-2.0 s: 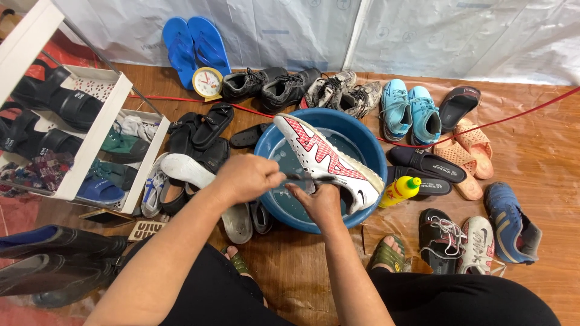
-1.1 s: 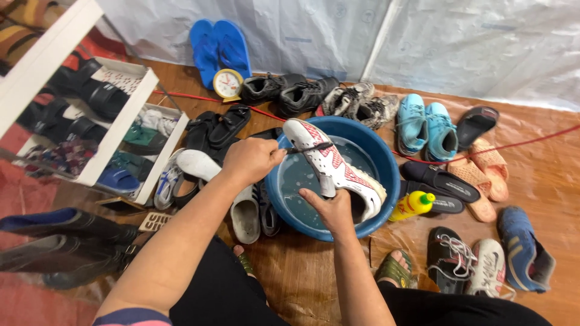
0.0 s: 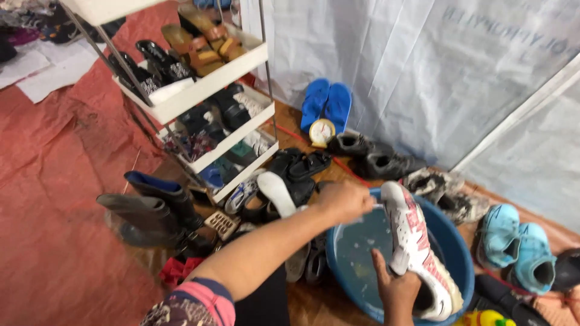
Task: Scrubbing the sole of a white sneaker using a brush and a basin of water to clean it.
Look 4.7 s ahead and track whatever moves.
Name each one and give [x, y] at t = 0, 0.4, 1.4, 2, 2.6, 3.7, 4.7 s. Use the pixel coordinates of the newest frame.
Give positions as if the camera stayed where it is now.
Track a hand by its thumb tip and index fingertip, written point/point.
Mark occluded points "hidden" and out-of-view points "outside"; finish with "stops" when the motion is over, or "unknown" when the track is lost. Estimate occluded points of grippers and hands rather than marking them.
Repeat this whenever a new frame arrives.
white sneaker with red pattern: [417, 249] [411, 245] [406, 242] [409, 242] [409, 243] [436, 239] [433, 262]
dark toothbrush: [384, 206] [389, 216] [393, 221] [393, 236] [371, 187] [354, 252] [356, 257]
left hand: [370, 205]/[359, 209] [375, 218]/[362, 220] [364, 210]/[345, 219] [364, 224]/[344, 228] [349, 191]/[334, 199] [335, 242]/[328, 251] [339, 246]/[334, 255]
right hand: [375, 257]/[395, 252] [379, 254]/[392, 252] [373, 242]/[384, 257] [377, 241]/[386, 259] [376, 240]/[385, 258] [493, 293]/[451, 272] [406, 261]/[399, 265]

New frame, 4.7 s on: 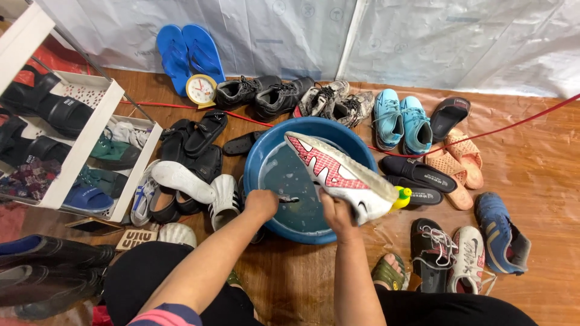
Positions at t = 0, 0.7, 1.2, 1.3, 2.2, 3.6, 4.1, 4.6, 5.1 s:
white sneaker with red pattern: [341, 174] [353, 171] [351, 177] [351, 177] [350, 178] [334, 179] [335, 176] stops
dark toothbrush: [287, 199] [277, 183] [282, 166] [279, 161] [289, 149] [323, 172] [334, 196] [340, 204] [337, 218]
left hand: [268, 198]/[268, 207] [254, 178]/[253, 185] [258, 169]/[251, 178] [256, 165]/[248, 176] [265, 159]/[258, 169] [294, 177]/[285, 183] [308, 194]/[301, 195] [307, 195]/[300, 194] [308, 205]/[299, 202]
right hand: [319, 185]/[317, 190] [332, 175]/[328, 193] [328, 181]/[323, 195] [328, 180]/[324, 194] [326, 180]/[323, 198] [308, 188]/[305, 192] [311, 189]/[308, 196] [321, 188]/[310, 190] [309, 182]/[310, 193]

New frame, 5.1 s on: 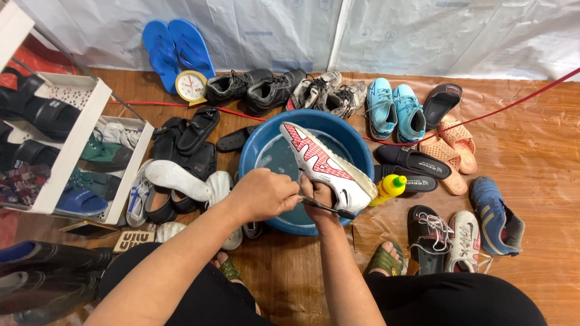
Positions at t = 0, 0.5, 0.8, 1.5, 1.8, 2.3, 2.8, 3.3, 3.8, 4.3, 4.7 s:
white sneaker with red pattern: [329, 168] [325, 165] [328, 165] [325, 166] [326, 165] [330, 164] [327, 162] [326, 160] [324, 158] [308, 151] [333, 157]
dark toothbrush: [328, 208] [310, 171] [304, 160] [292, 148] [293, 146] [292, 139] [317, 170] [312, 170] [314, 171] [299, 147] [258, 134]
left hand: [298, 197]/[289, 194] [279, 171]/[268, 174] [277, 164]/[263, 169] [270, 156]/[256, 166] [268, 152]/[254, 163] [267, 151]/[255, 163] [282, 170]/[270, 179] [278, 170]/[267, 178] [280, 172]/[269, 179] [265, 152]/[254, 165] [239, 147]/[233, 160]
right hand: [300, 175]/[301, 185] [302, 177]/[298, 186] [291, 181]/[299, 187] [282, 187]/[301, 193] [281, 188]/[301, 194] [289, 188]/[306, 187] [291, 189]/[307, 184] [297, 186]/[310, 181] [313, 182]/[316, 185] [355, 170]/[328, 155] [344, 162]/[351, 164]

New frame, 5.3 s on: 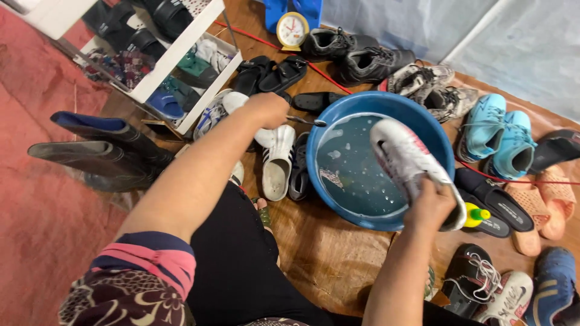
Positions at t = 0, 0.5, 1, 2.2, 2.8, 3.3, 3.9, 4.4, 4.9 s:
white sneaker with red pattern: [412, 168] [419, 128] [319, 135] [372, 123] [403, 130] [385, 133] [380, 135] [377, 136] [373, 139]
dark toothbrush: [306, 120] [315, 103] [358, 167] [359, 152] [364, 121] [366, 121] [370, 155] [366, 134] [355, 108]
left hand: [284, 117]/[276, 121] [282, 118]/[280, 114] [330, 190]/[328, 181] [325, 156]/[324, 155] [338, 132]/[333, 136] [336, 128]/[331, 133] [338, 148]/[330, 156] [337, 133]/[327, 142] [328, 119]/[318, 126]
right hand: [418, 180]/[422, 179] [462, 174]/[443, 147] [351, 151]/[342, 158] [431, 163]/[387, 137] [459, 176]/[413, 145] [438, 171]/[401, 145] [433, 168]/[396, 143] [433, 165]/[393, 142] [430, 161]/[379, 142]

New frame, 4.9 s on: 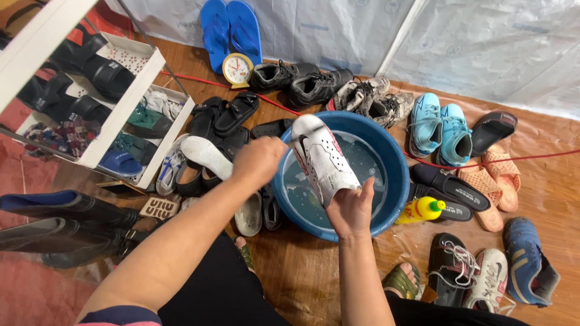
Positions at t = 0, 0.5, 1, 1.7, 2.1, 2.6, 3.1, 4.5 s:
white sneaker with red pattern: [324, 161] [336, 169] [338, 174] [347, 179] [336, 164] [333, 160] [341, 160] [340, 159]
dark toothbrush: [304, 136] [292, 134] [313, 154] [295, 133] [313, 153] [317, 150] [321, 164] [327, 173]
left hand: [282, 150]/[275, 158] [278, 147]/[272, 159] [292, 160]/[284, 170] [277, 147]/[269, 160] [294, 162]/[287, 173] [293, 162]/[286, 171] [294, 169]/[285, 175] [302, 177]/[292, 182]
right hand: [377, 172]/[332, 163] [353, 180]/[334, 176] [331, 191]/[329, 193] [318, 196]/[327, 182] [384, 187]/[346, 169] [398, 188]/[352, 163] [403, 186]/[363, 162] [401, 186]/[365, 162]

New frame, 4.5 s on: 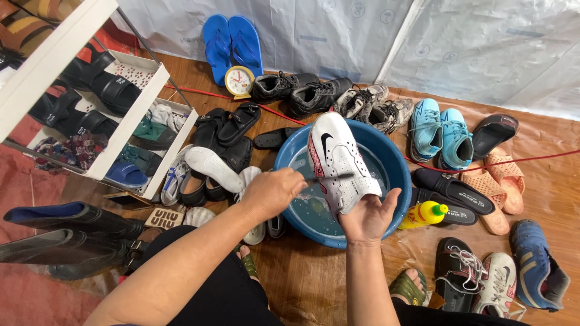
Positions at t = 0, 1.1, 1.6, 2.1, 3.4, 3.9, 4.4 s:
dark toothbrush: [328, 178] [317, 159] [314, 160] [320, 161] [311, 153] stops
left hand: [303, 182]/[294, 188] [291, 169]/[283, 176] [290, 170]/[281, 177] [293, 171]/[285, 177] [287, 161]/[279, 168] stops
right hand: [402, 190]/[365, 167] [355, 196]/[347, 174] [366, 187]/[351, 171] [352, 191]/[347, 185] [383, 186]/[355, 175] [391, 184]/[357, 170] [390, 183]/[356, 170]

